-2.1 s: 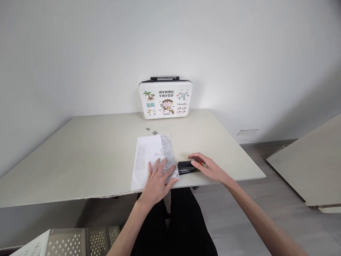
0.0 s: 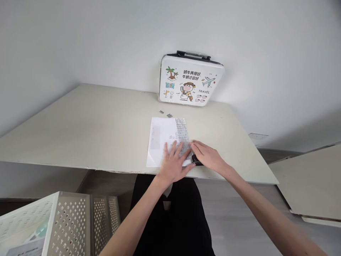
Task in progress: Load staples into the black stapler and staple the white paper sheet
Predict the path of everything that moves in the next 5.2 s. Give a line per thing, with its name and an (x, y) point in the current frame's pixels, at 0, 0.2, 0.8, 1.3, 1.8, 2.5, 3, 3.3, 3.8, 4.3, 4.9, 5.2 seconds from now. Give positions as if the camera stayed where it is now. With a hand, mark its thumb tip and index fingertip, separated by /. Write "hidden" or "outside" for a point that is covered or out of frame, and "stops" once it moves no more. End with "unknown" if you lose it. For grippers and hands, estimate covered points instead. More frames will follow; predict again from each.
black stapler: (197, 160) (197, 160) (198, 159) (197, 159) (197, 160) (206, 159) (202, 158) (216, 160) (223, 158) (230, 153) (247, 152) (239, 149)
white printed paper sheet: (168, 142) (168, 142) (168, 142) (168, 142) (168, 143) (168, 142) (170, 141) (172, 141) (176, 141) (194, 147) (224, 140) (237, 136)
left hand: (195, 166)/(193, 148) (195, 166)/(192, 148) (196, 166)/(193, 149) (195, 166)/(192, 148) (196, 166)/(192, 149) (196, 167)/(191, 147) (195, 166)/(190, 148) (195, 166)/(191, 148) (158, 153)/(157, 140) (171, 167)/(174, 150) (213, 155)/(207, 144) (217, 149)/(212, 136)
right hand: (194, 145)/(188, 147) (194, 145)/(189, 147) (195, 143)/(190, 147) (194, 144)/(189, 147) (194, 144)/(189, 147) (191, 146)/(189, 141) (206, 150)/(200, 158) (227, 154)/(221, 161) (225, 157)/(224, 158) (230, 153)/(229, 153) (249, 151)/(247, 152) (239, 150)/(238, 149)

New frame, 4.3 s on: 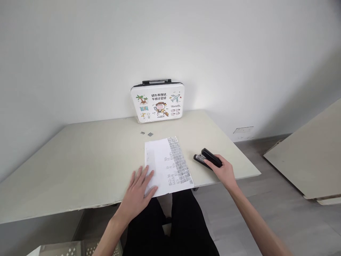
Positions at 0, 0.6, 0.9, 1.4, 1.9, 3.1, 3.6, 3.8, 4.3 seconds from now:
black stapler: (208, 159) (220, 155) (211, 155) (168, 168) (167, 168) (168, 171) (167, 178) (169, 177) (178, 170)
white printed paper sheet: (167, 165) (196, 150) (204, 144) (205, 148) stops
left hand: (155, 188)/(155, 171) (194, 166)/(188, 155) (196, 159)/(190, 147) (149, 168)/(151, 162) (154, 173)/(156, 166) (141, 162)/(149, 162) (149, 165)/(154, 163) (147, 166)/(151, 163) (158, 170)/(160, 160)
right hand: (206, 160)/(208, 159) (219, 155)/(221, 156) (210, 156)/(211, 154) (166, 171)/(168, 167) (179, 161)/(174, 160) (171, 175)/(170, 170) (173, 184)/(162, 187) (178, 181)/(166, 183) (182, 175)/(179, 171)

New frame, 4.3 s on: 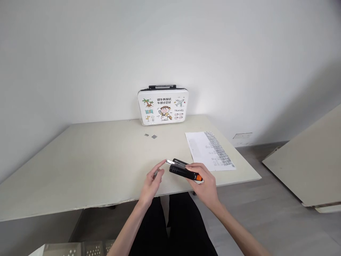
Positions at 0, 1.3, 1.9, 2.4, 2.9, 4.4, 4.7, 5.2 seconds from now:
black stapler: (185, 171) (141, 141) stops
white printed paper sheet: (209, 151) (209, 151) (209, 151) (209, 151) (209, 151) (160, 178) (141, 180) (133, 178)
strip of staples: (155, 175) (138, 175) (207, 152) (227, 149) stops
left hand: (165, 170)/(167, 161) (130, 168)/(143, 162) (134, 164)/(143, 160) (136, 152)/(139, 148) (140, 148)/(142, 144) (143, 167)/(145, 164) (130, 173)/(131, 165) (124, 171)/(127, 165)
right hand: (189, 176)/(186, 171) (136, 178)/(136, 169) (207, 154)/(208, 151) (229, 151)/(228, 148) (235, 156)/(236, 152) (193, 178)/(192, 162) (194, 161)/(194, 154) (193, 163)/(192, 156)

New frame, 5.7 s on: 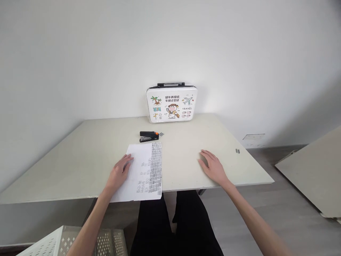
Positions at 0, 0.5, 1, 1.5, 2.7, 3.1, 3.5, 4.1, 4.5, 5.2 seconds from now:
black stapler: (149, 136) (149, 136) (150, 135) (168, 138) (195, 162) stops
strip of staples: (161, 134) (161, 134) (161, 134) (161, 134) (161, 134) (161, 134) (165, 138) (173, 147) (174, 160) (177, 161)
left hand: (130, 164)/(134, 159) (132, 156)/(135, 153) (151, 134)/(148, 133) (164, 140)/(164, 136) (183, 164)/(180, 164) (163, 141)/(163, 139) (163, 134)/(163, 135) (171, 147)/(173, 148) (177, 160)/(177, 161) (178, 162)/(179, 162)
right hand: (200, 161)/(199, 153) (200, 160)/(199, 154) (200, 159)/(198, 153) (200, 158)/(199, 153) (207, 154)/(200, 157) stops

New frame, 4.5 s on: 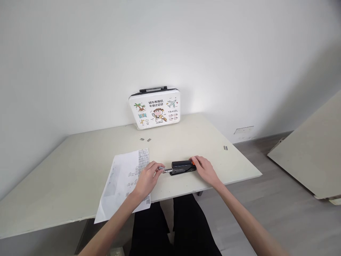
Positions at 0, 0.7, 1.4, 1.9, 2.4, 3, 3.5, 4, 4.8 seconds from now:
black stapler: (183, 167) (183, 167) (183, 168) (184, 168) (183, 169) (183, 170) (185, 171) (182, 172) (178, 175)
white printed paper sheet: (125, 183) (125, 183) (125, 183) (125, 183) (126, 183) (144, 173) (147, 170) (150, 167) (150, 167)
left hand: (163, 169)/(165, 169) (166, 170)/(167, 170) (167, 177)/(167, 177) (176, 171)/(174, 170) (148, 206)/(146, 179) (164, 187)/(161, 170) (173, 184)/(171, 170) (177, 181)/(175, 166) (179, 180)/(176, 166)
right hand: (194, 157)/(190, 163) (194, 157)/(190, 163) (194, 159)/(191, 163) (194, 161)/(191, 166) (188, 169)/(187, 163) (188, 171)/(187, 165) (189, 171)/(188, 167) (175, 156)/(173, 159) (167, 161)/(168, 166)

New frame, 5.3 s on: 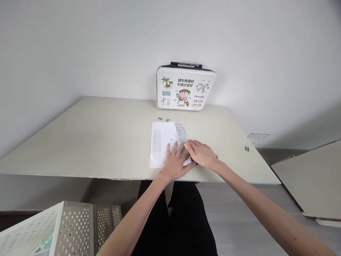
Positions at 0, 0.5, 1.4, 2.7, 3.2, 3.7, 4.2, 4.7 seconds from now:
black stapler: (201, 158) (206, 157) (206, 158) (231, 158) (181, 148) (172, 147) (172, 147) (172, 150)
white printed paper sheet: (169, 144) (168, 144) (169, 144) (225, 139) (222, 144) stops
left hand: (195, 164)/(193, 149) (194, 165)/(192, 148) (192, 166)/(191, 151) (209, 154)/(211, 142) (158, 146)/(157, 141) (154, 146)/(154, 142) (161, 149)/(157, 139) (137, 145)/(141, 143)
right hand: (187, 145)/(184, 147) (185, 147)/(183, 143) (210, 151)/(209, 158) (234, 160)/(232, 159) (181, 150)/(181, 148) (185, 144)/(178, 145) (184, 144)/(178, 144) (176, 154)/(175, 149)

